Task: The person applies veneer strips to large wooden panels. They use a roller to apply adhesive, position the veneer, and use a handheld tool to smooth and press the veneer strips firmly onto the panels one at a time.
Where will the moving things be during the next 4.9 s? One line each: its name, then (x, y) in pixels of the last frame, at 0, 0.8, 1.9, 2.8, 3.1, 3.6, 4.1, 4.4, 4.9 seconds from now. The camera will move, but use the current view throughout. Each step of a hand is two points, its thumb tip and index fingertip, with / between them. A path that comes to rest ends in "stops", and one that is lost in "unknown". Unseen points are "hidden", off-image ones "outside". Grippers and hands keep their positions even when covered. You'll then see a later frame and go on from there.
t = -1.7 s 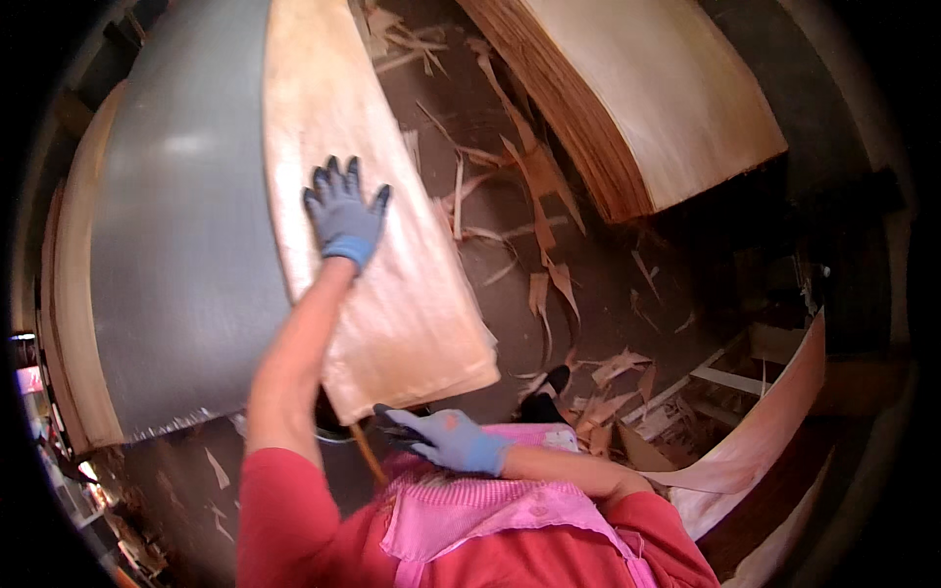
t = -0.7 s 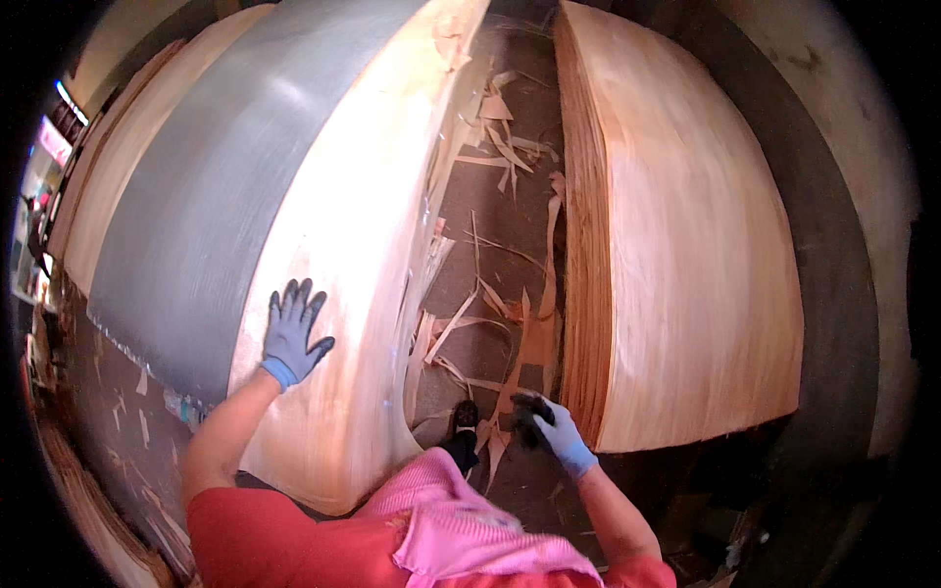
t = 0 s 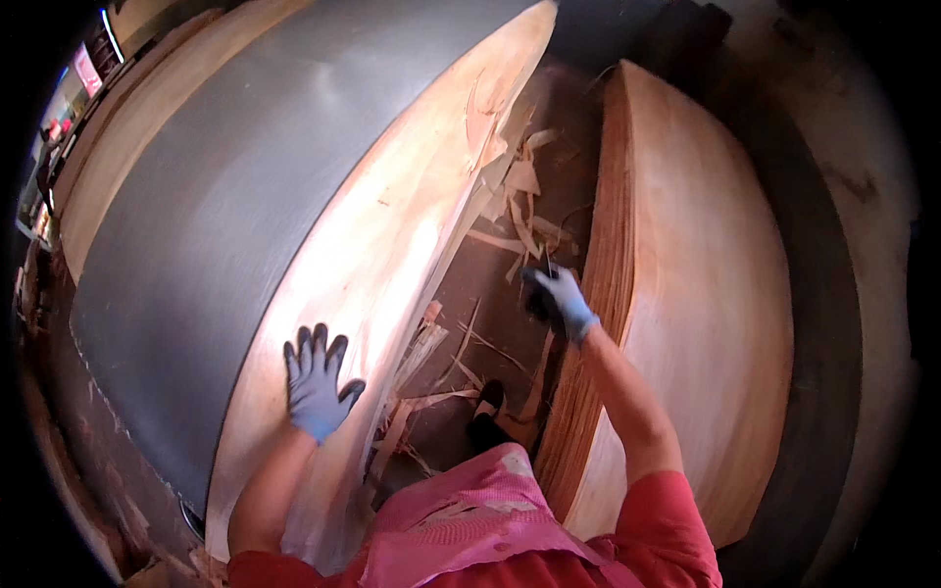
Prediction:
small dark hand knife: (547, 266) (528, 228) (484, 196) (490, 204) (513, 162) (489, 145) (491, 356) (513, 449) (517, 530)
narrow wood veneer offcut: (493, 148) (488, 200) (487, 188) (475, 140) (492, 123) (469, 134) (467, 329) hidden hidden
left hand: (359, 384)/(335, 338) (350, 406)/(328, 362) (352, 408)/(329, 360) (351, 411)/(327, 367) (350, 408)/(328, 363) (353, 411)/(329, 366) (353, 407)/(329, 363) (349, 408)/(328, 360) (319, 524)/(304, 487)
right hand: (521, 275)/(520, 280) (528, 226)/(533, 230) (467, 205)/(465, 195) (490, 205)/(477, 194) (500, 172)/(505, 158) (483, 147)/(477, 148) (488, 365)/(487, 350) (503, 455)/(500, 444) (511, 532)/(506, 521)

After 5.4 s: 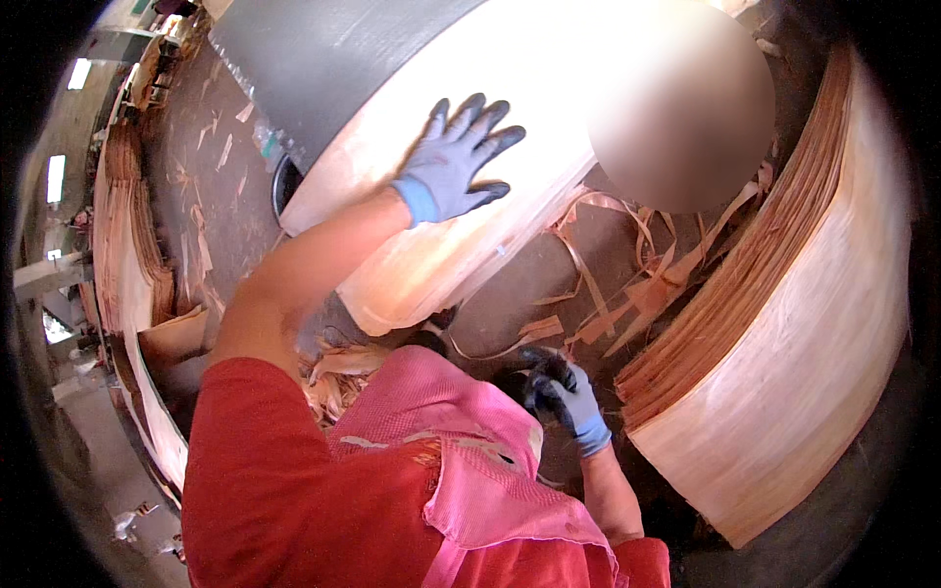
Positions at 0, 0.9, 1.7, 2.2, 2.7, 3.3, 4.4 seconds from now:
large pale wood veneer sheet: (515, 103) (541, 116) (705, 299) (796, 354) (843, 382) (808, 378) (796, 373)
short tan tape strip: hidden hidden hidden (624, 300) (735, 318) (784, 366) (769, 327)
left hand: (511, 184)/(526, 126) (294, 277)/(296, 256) (462, 265)/(468, 196) (412, 224)/(428, 177) (628, 409)/(633, 394) (687, 399)/(687, 403) (681, 407)/(682, 395)
right hand: (542, 383)/(534, 356) (312, 258)/(352, 232) (598, 558)/(605, 549) (683, 578)/(700, 569) (731, 575)/(743, 567) (749, 551)/(759, 543) (740, 535)/(750, 528)

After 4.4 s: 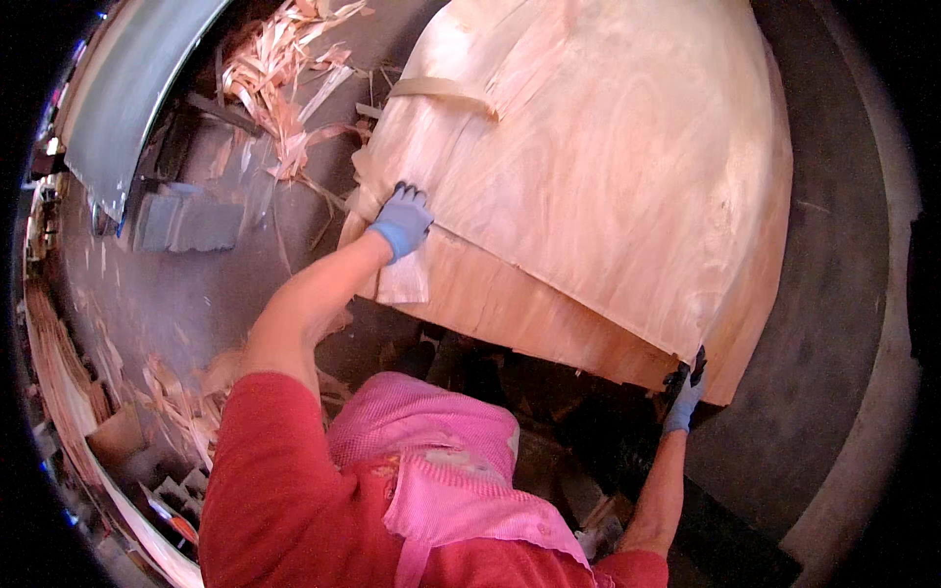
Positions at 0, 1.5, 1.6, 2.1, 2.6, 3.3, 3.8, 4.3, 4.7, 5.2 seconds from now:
large pale wood veneer sheet: (595, 140) (595, 130) (592, 128) (624, 101) (617, 114) (628, 121) (613, 111) (611, 120) (609, 131) (580, 166)
short tan tape strip: (444, 91) (437, 88) (443, 102) (466, 56) (435, 130) (441, 157) (442, 148) (433, 154) stops
left hand: (422, 232)/(417, 220) (358, 177)/(372, 178) (363, 167)/(377, 171) (349, 195)/(352, 201) (363, 247)/(370, 248) (383, 257)/(388, 258) (370, 254)/(374, 253) (359, 254)/(362, 252) (351, 258)/(354, 256) (352, 251)/(356, 253)
right hand: (686, 365)/(698, 349) (719, 368)/(725, 358) (715, 370)/(723, 359) (702, 392)/(716, 385) (696, 382)/(707, 376) (725, 391)/(741, 378) (701, 395)/(716, 386) (695, 387)/(710, 379) (674, 394)/(687, 388) (663, 373)/(676, 369)

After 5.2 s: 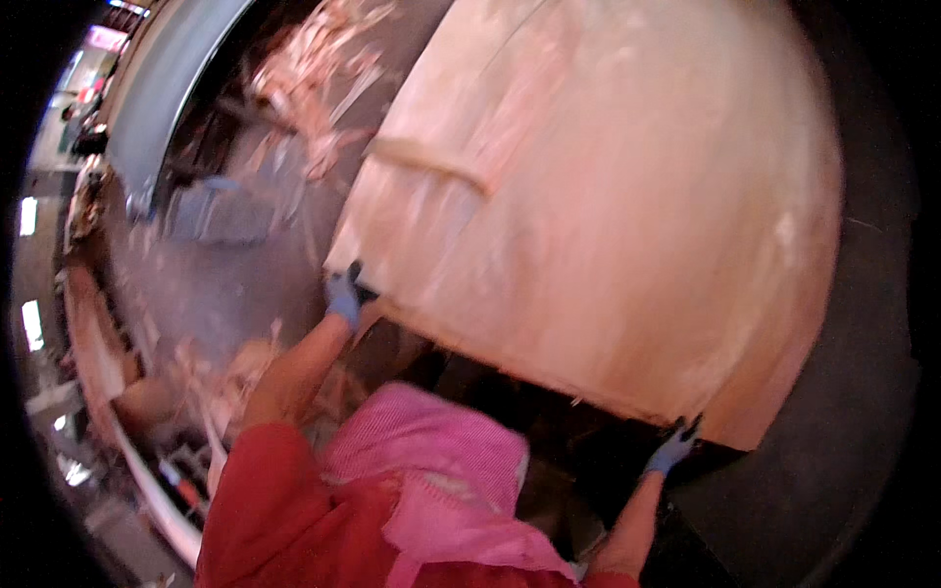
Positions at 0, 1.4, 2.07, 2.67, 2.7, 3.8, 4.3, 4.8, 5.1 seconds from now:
large pale wood veneer sheet: (595, 169) (583, 226) (598, 240) (666, 181) (663, 182) (686, 192) (656, 144) stops
long thin bamboo stick: hidden hidden hidden (687, 477) (689, 475) (856, 332) (860, 275) (843, 193) (815, 166)
short tan tape strip: (429, 159) (458, 158) (464, 171) (430, 183) (430, 184) (427, 183) (418, 190) stops
left hand: (353, 260)/(359, 262) (339, 231)/(346, 231) (350, 265)/(357, 277) (448, 328)/(447, 264) (447, 327)/(445, 262) (444, 321)/(436, 258) (450, 331)/(442, 274) (438, 319)/(443, 288) (407, 314)/(426, 279)
right hand: (689, 414)/(705, 410) (704, 423)/(718, 416) (694, 433)/(715, 427) (674, 485)/(692, 479) (675, 484)/(693, 477) (795, 481)/(809, 477) (794, 443)/(808, 437) (739, 402)/(750, 400) (723, 362)/(729, 359)

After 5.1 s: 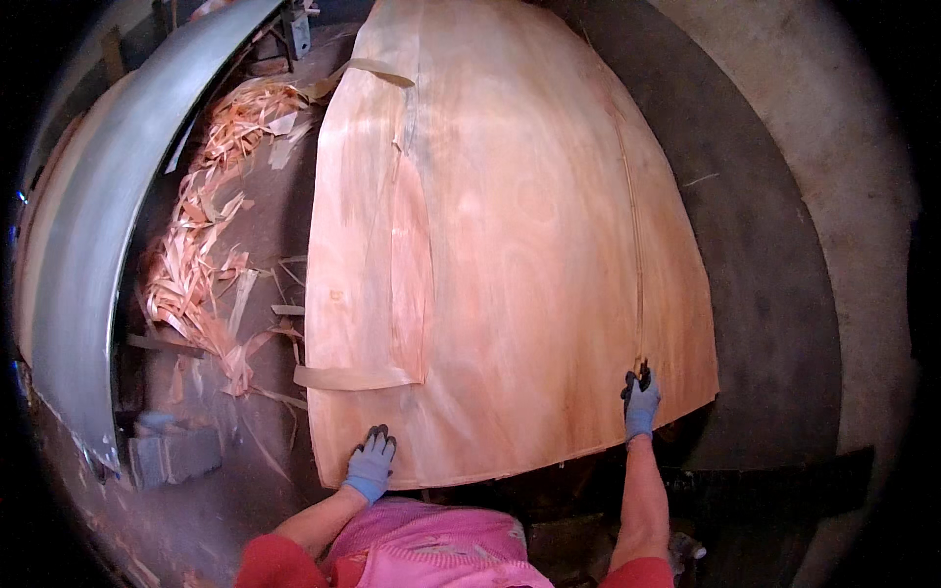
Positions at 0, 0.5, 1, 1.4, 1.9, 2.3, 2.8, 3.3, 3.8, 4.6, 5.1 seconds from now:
long thin bamboo stick: (632, 198) (640, 174) (651, 189) (538, 246) (452, 282) (482, 231) (461, 227) (414, 193) (418, 168) (458, 193) (474, 204)
short tan tape strip: (354, 378) (354, 378) (354, 378) (361, 379) (335, 332) (275, 407) hidden hidden hidden hidden hidden
left hand: (389, 472)/(390, 440) (387, 468)/(389, 439) (384, 468)/(384, 441) (397, 421)/(387, 392) (326, 353)/(325, 341) (293, 467)/(269, 434) (373, 453)/(357, 409) (309, 432)/(307, 395) (136, 317)/(117, 282) (158, 293)/(158, 266) (399, 90)/(411, 77)
right hand: (633, 371)/(636, 366) (672, 335)/(676, 326) (677, 327)/(681, 324) (531, 402)/(530, 392) (432, 400)/(431, 396) (482, 406)/(488, 396) (454, 393)/(452, 383) (406, 389)/(411, 382) (386, 362)/(391, 357) (365, 382)/(385, 369) (376, 381)/(402, 370)

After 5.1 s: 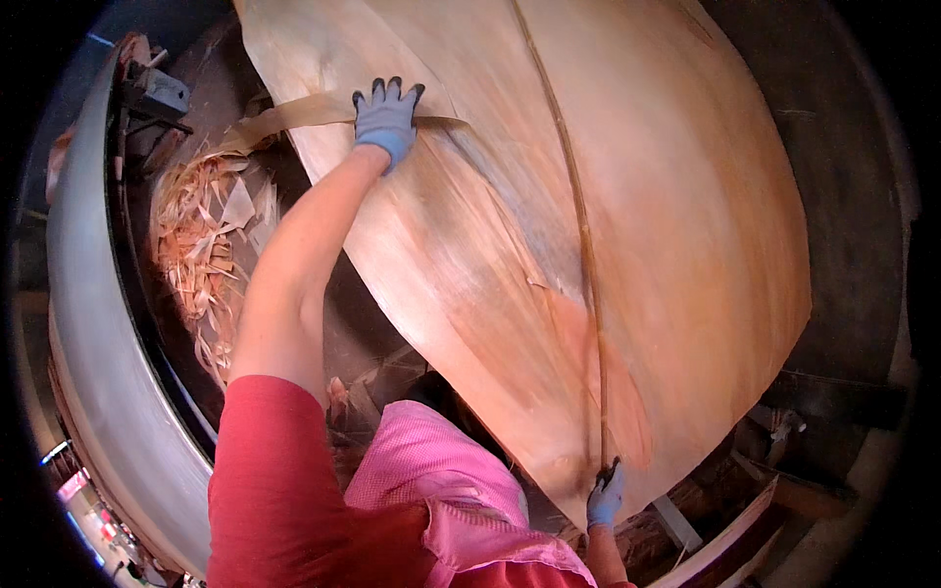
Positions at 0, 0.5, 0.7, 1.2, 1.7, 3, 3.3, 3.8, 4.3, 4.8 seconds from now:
long thin bamboo stick: (579, 213) (577, 227) (583, 206) (583, 186) (588, 204) (397, 395) (332, 494) outside outside outside
long tan tape strip: (335, 107) (353, 136) (331, 234) (292, 372) (324, 428) (291, 529) (291, 529) hidden hidden hidden
left hand: (412, 124)/(415, 89) (332, 136)/(338, 123) (276, 241)/(278, 228) (310, 392)/(310, 382) (364, 459)/(363, 449) (339, 585)/(312, 583) outside outside outside unknown
right hand: (605, 482)/(619, 462) (574, 413)/(584, 386) (607, 405)/(622, 384) (594, 405)/(604, 384) (604, 416)/(603, 404) (521, 482)/(515, 461) (484, 543)/(476, 523) outside outside outside

